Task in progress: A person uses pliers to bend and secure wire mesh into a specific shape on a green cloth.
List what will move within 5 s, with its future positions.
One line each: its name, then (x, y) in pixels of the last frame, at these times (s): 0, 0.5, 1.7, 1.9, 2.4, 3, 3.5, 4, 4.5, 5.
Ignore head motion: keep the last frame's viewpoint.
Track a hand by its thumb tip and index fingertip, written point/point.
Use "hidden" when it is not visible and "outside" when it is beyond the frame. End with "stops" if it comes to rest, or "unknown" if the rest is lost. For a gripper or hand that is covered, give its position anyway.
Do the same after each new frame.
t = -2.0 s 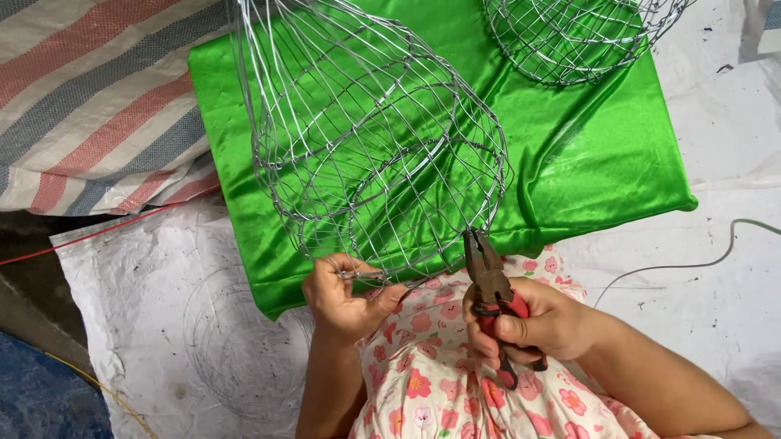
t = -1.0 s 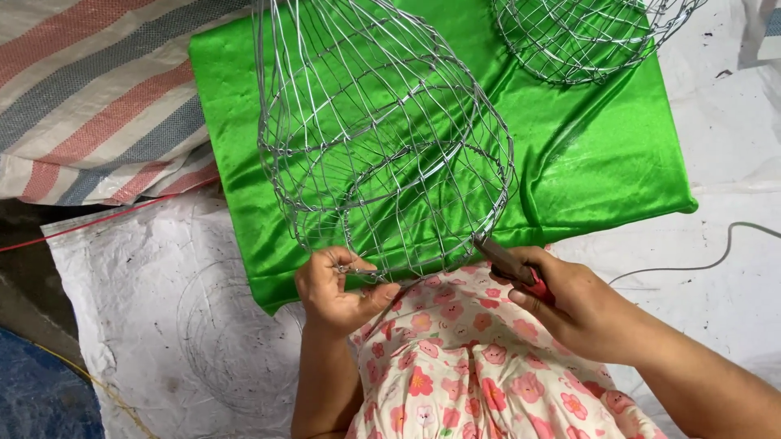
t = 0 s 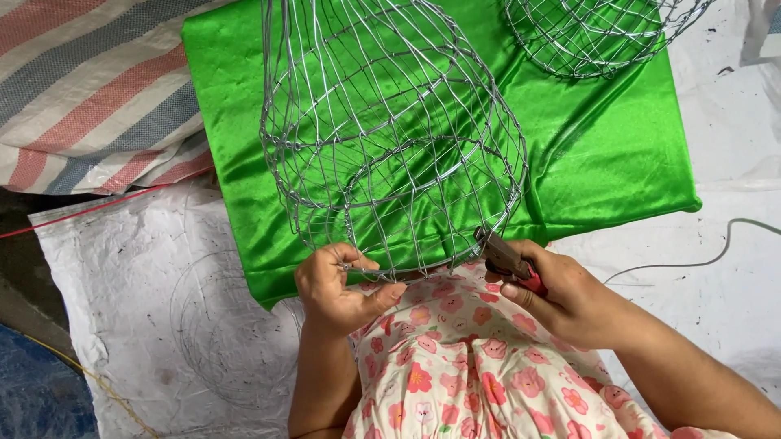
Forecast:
red-handled pliers: (511, 265) (511, 271) (531, 274) (565, 242) (606, 202) (609, 201) (618, 187) (615, 182) (512, 290) (481, 280)
conical wire mesh basket: (389, 134) (390, 134) (378, 136) (400, 135) (430, 123) (437, 121) (449, 108) (442, 107) (437, 94) (442, 91)
left hand: (397, 284)/(356, 256) (397, 286)/(355, 257) (390, 287)/(342, 232) (408, 276)/(362, 227) (406, 244)/(380, 232) (416, 255)/(394, 237) (441, 244)/(402, 209) (445, 230)/(413, 219) (468, 215)/(414, 209) (470, 211)/(434, 207)
right hand: (503, 292)/(492, 265) (501, 294)/(487, 274) (518, 316)/(485, 263) (543, 275)/(521, 222) (579, 234)/(574, 179) (583, 228)/(579, 177) (594, 212)/(592, 165) (586, 204)/(587, 155) (501, 320)/(475, 278) (479, 320)/(446, 281)

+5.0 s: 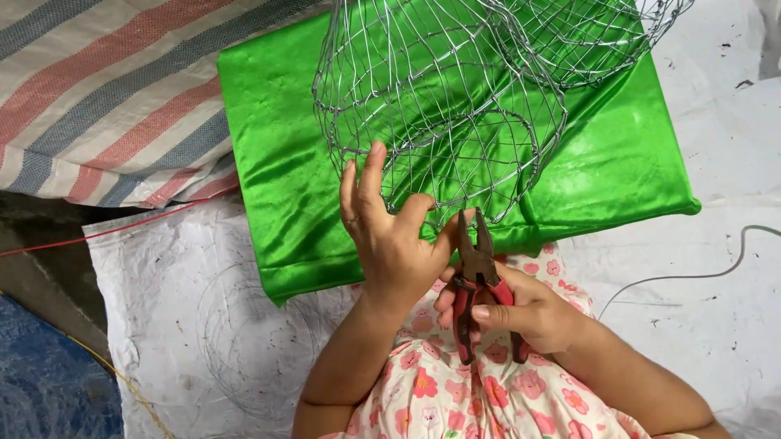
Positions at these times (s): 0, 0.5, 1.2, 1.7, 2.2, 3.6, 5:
red-handled pliers: (480, 276) (486, 273) (499, 283) (500, 269) (501, 249) (504, 238) (513, 242)
left hand: (467, 207)/(432, 204) (463, 212)/(435, 207) (468, 218)/(434, 216) (464, 215)/(435, 214) (468, 217)/(441, 210) (474, 221)/(453, 214) (478, 219)/(458, 214)
right hand: (478, 313)/(447, 277) (485, 294)/(452, 278) (510, 302)/(468, 288) (493, 295)/(472, 257) (489, 281)/(485, 236) (491, 266)/(510, 230) (489, 276)/(508, 233)

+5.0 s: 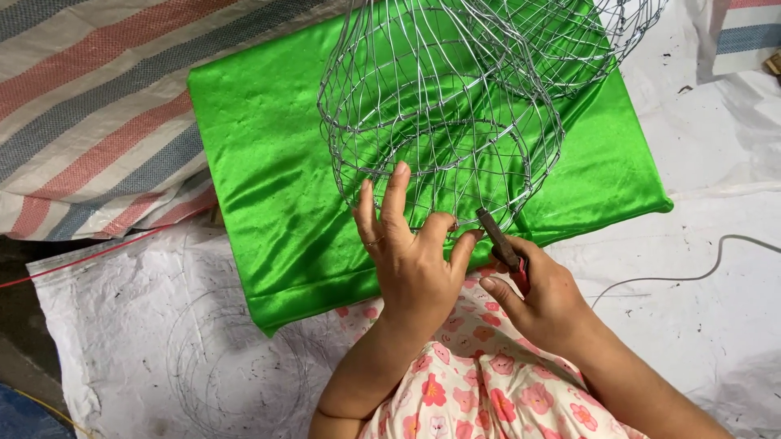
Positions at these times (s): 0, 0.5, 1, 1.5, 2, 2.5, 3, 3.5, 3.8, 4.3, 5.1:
red-handled pliers: (505, 250) (510, 250) (506, 253) (494, 274) (473, 273) (472, 286) (479, 289) (482, 276) (479, 276) (474, 287) (488, 285)
conical wire mesh basket: (438, 110) (441, 109) (439, 108) (406, 105) (408, 111) (411, 108) (415, 112) (429, 124) stops
left hand: (473, 231)/(454, 227) (475, 233)/(459, 229) (468, 234)/(449, 232) (447, 223)/(412, 231) (437, 233)/(415, 225) (433, 234)/(417, 228) (431, 235)/(421, 229) (466, 251)/(432, 247) (463, 258)/(430, 251) (458, 263)/(426, 251) (460, 247)/(432, 251)
right hand: (485, 286)/(499, 242) (492, 279)/(501, 252) (504, 285)/(497, 249) (491, 302)/(478, 276) (461, 303)/(442, 281) (469, 310)/(453, 301) (481, 306)/(445, 292) (489, 291)/(454, 285) (496, 285)/(458, 286) (486, 304)/(447, 296) (514, 287)/(476, 292)

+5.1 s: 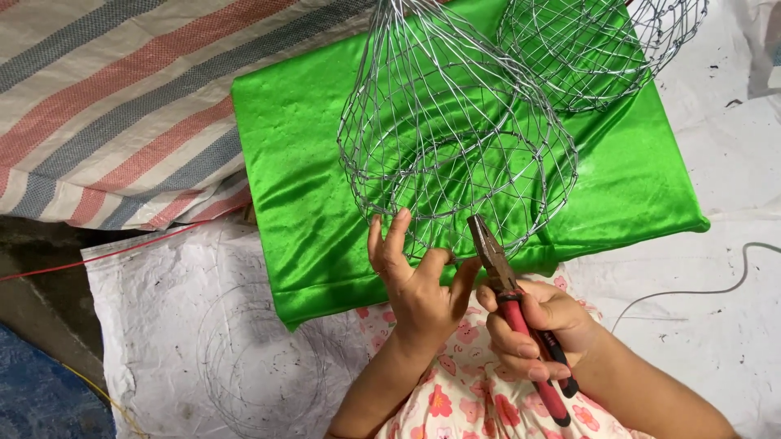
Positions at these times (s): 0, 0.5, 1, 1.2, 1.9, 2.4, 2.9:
red-handled pliers: (508, 296) (518, 316) (531, 303) (527, 303) (530, 306) (532, 297) (505, 299)
conical wire mesh basket: (451, 137) (441, 138) (443, 142) (440, 141) (413, 129) (403, 133) (383, 127)
left hand: (481, 257)/(453, 259) (478, 263)/(441, 264) (475, 263)/(433, 264) (470, 256)/(432, 261) (434, 237)/(398, 245) (429, 241)/(379, 238) (388, 226)/(355, 216)
right hand: (533, 300)/(496, 302) (530, 348)/(483, 320) (537, 329)/(496, 299) (533, 330)/(492, 299) (533, 333)/(496, 298) (527, 321)/(498, 282) (499, 322)/(477, 282)

